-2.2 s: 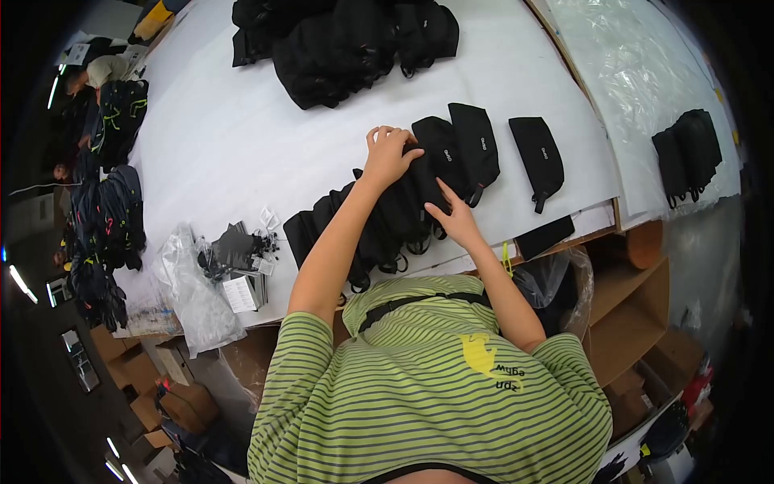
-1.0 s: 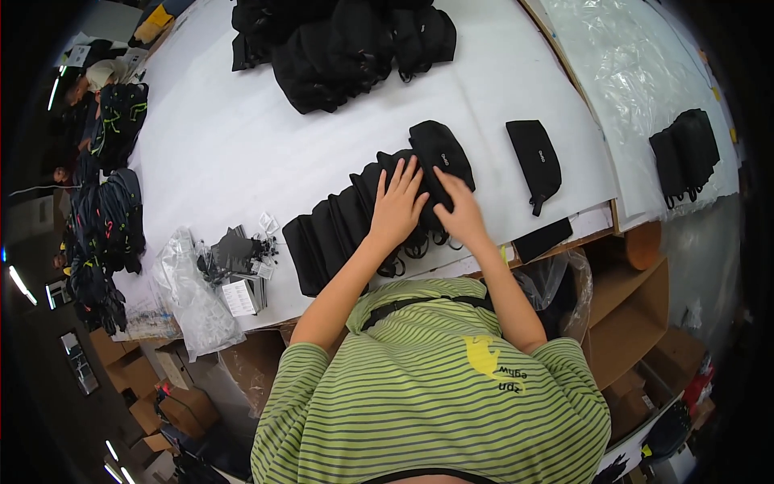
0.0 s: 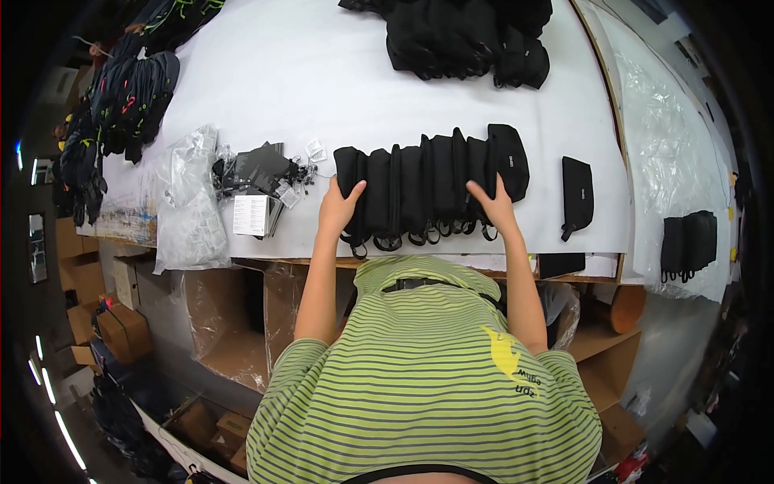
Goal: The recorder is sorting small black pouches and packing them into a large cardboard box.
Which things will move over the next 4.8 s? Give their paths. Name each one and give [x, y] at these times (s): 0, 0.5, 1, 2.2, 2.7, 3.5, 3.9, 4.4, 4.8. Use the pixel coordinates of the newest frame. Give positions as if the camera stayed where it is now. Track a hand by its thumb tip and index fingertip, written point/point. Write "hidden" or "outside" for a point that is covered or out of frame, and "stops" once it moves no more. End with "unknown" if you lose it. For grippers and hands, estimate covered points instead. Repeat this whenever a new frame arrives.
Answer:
first bunch of black pouches: [414, 189] [414, 185] [419, 188] [423, 187] [417, 188] [419, 177] [236, 258] [255, 328] [292, 326]
left hand: [361, 180]/[346, 181] [359, 173]/[342, 175] [387, 191]/[353, 179] [401, 192]/[364, 173] [349, 182]/[346, 174] [402, 192]/[380, 165] [252, 285]/[232, 256] [266, 338]/[266, 337] [303, 338]/[297, 344]
right hand: [472, 186]/[491, 168] [474, 192]/[496, 169] [466, 189]/[490, 170] [444, 204]/[489, 168] [487, 181]/[492, 170] [464, 190]/[476, 177] [318, 248]/[343, 207] [261, 320]/[267, 306] [304, 312]/[299, 295]

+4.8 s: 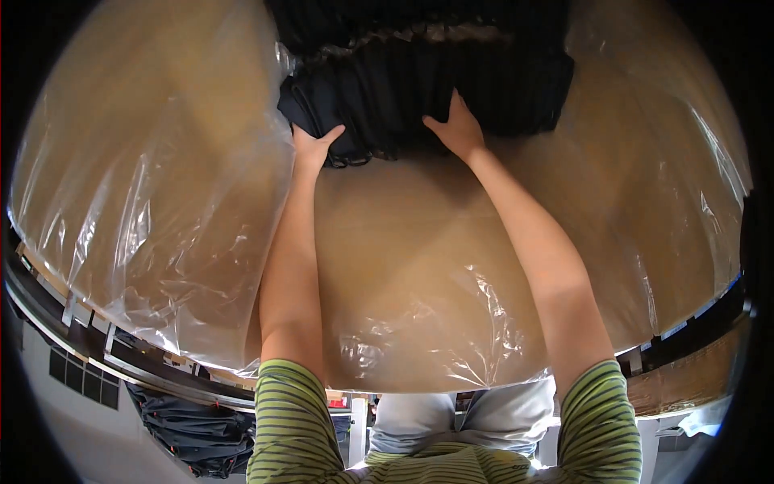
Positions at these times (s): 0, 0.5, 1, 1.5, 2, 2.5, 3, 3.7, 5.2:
first bunch of black pouches: [369, 103] [368, 100] [390, 98] [393, 101] [372, 105] [385, 105] [420, 128] hidden hidden
left hand: [344, 129]/[306, 105] [338, 113]/[303, 107] [400, 34]/[399, 14] [407, 51]/[401, 30] [338, 67]/[333, 55] [341, 60]/[324, 43] [338, 242]/[357, 241] [578, 379]/[579, 367] [668, 408]/[679, 385]
right hand: [423, 120]/[452, 85] [430, 127]/[438, 86] [448, 128]/[458, 87] [453, 131]/[464, 88] [438, 131]/[446, 85] [447, 129]/[471, 90] [560, 191]/[562, 176] [585, 413]/[591, 404] [648, 416]/[649, 401]

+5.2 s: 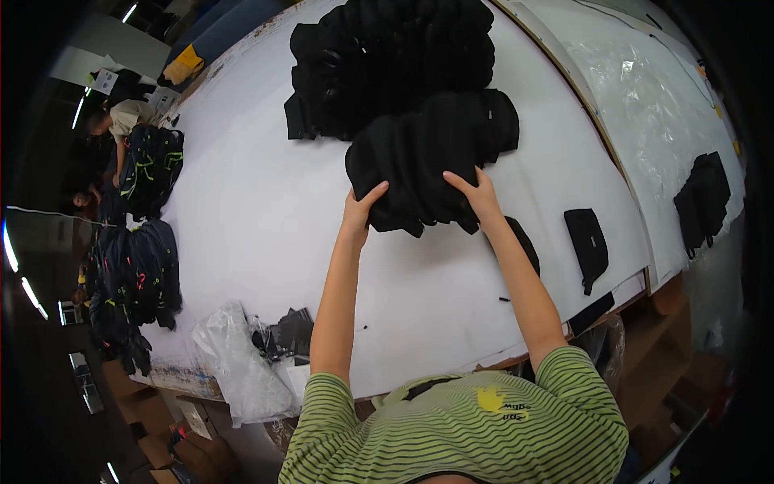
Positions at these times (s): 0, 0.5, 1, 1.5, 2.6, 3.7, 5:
second bunch of black pouches: [414, 169] [465, 294] [463, 302] [448, 357] [452, 362] stops
left hand: [386, 184]/[374, 179] [400, 309]/[421, 296] [427, 304]/[409, 298] [365, 357]/[345, 349] [371, 342]/[364, 332] [392, 340]/[374, 331] [401, 331]/[361, 325]
right hand: [445, 172]/[451, 169] [519, 265]/[538, 244] [437, 327]/[449, 316] [477, 284]/[485, 266] [396, 363]/[389, 329] [421, 320]/[419, 309] [432, 297]/[423, 280]

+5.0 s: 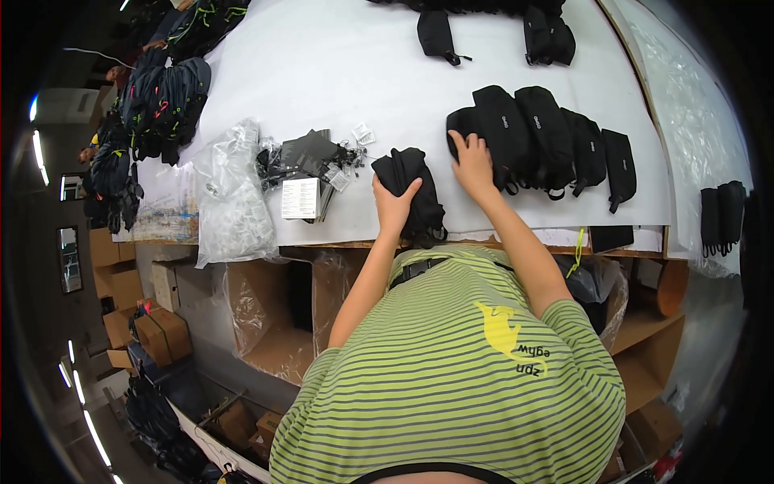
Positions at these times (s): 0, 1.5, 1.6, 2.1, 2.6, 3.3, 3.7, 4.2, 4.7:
second bunch of black pouches: [508, 143] [426, 188] [425, 187] [428, 187] [427, 184] [440, 176] [447, 173] [454, 170] [456, 169]
left hand: [419, 180]/[377, 170] [443, 184]/[431, 155] [442, 185]/[438, 157] [454, 191]/[455, 164] [456, 193]/[454, 163] [468, 179]/[471, 155] [466, 179]/[470, 155] [486, 172]/[494, 148] [490, 180]/[493, 155]
right hand: [460, 159]/[457, 135] [456, 176]/[461, 147] [450, 180]/[454, 154] [463, 175]/[465, 158] [491, 149]/[487, 128] [484, 170]/[484, 150] [496, 167]/[507, 147] [500, 183]/[502, 176] [512, 169]/[520, 133]

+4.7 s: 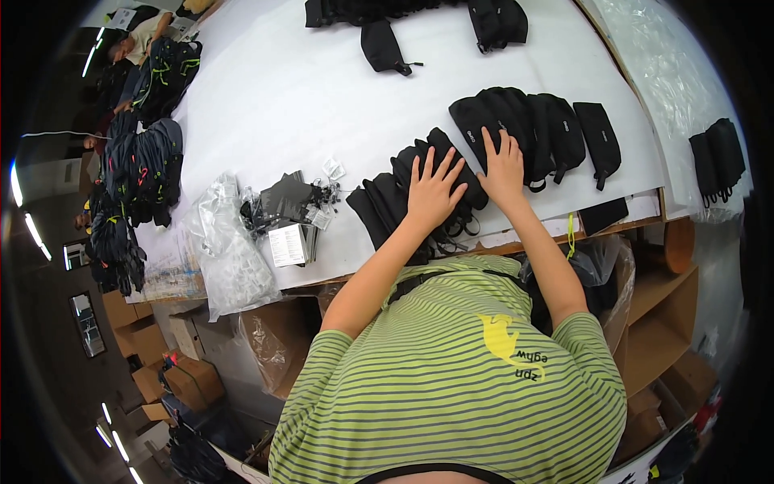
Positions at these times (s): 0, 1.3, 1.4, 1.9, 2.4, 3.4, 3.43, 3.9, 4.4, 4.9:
second bunch of black pouches: [417, 200] [425, 190] [428, 186] [432, 183] [431, 181] [438, 182] stops
left hand: [466, 187]/[463, 160] [468, 169]/[469, 142] [472, 164]/[473, 137] [486, 163]/[485, 134] [481, 166]/[473, 137] [478, 148]/[497, 124] [479, 147]/[498, 126] [477, 152]/[495, 136] [497, 164]/[485, 130] [460, 152]/[442, 120]
right hand: [487, 169]/[486, 131] [495, 150]/[494, 124] [484, 157]/[483, 132] [505, 147]/[511, 107] [498, 148]/[507, 113] [521, 128]/[521, 98] [517, 131]/[517, 102] [510, 139]/[505, 129] [501, 155]/[502, 137] [495, 156]/[498, 131]

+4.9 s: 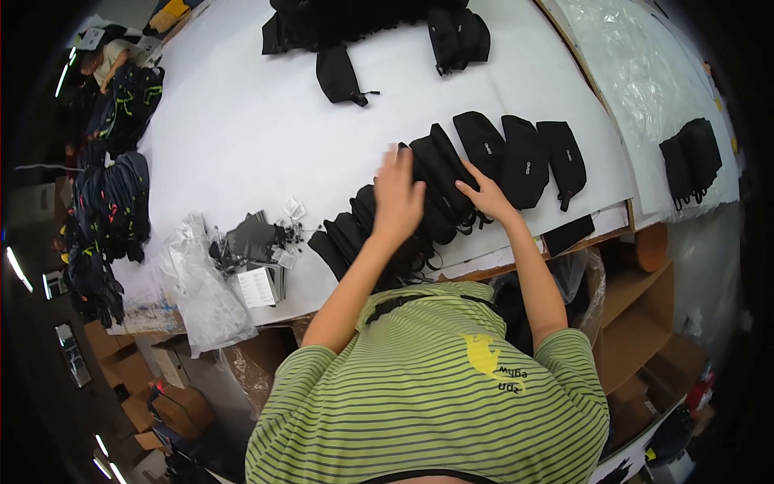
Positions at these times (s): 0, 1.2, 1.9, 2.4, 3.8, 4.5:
second bunch of black pouches: [399, 212] [398, 222] [404, 229] [400, 228] [278, 376] [326, 311]
left hand: [419, 187]/[400, 155] [369, 253]/[343, 251] [385, 259]/[371, 248] [380, 256]/[351, 243] [291, 399]/[289, 387] [326, 324]/[326, 326]
right hand: [456, 186]/[459, 158] [441, 196]/[456, 165] [437, 223]/[444, 212] [422, 220]/[440, 197] [278, 380]/[279, 357] [324, 306]/[323, 287]

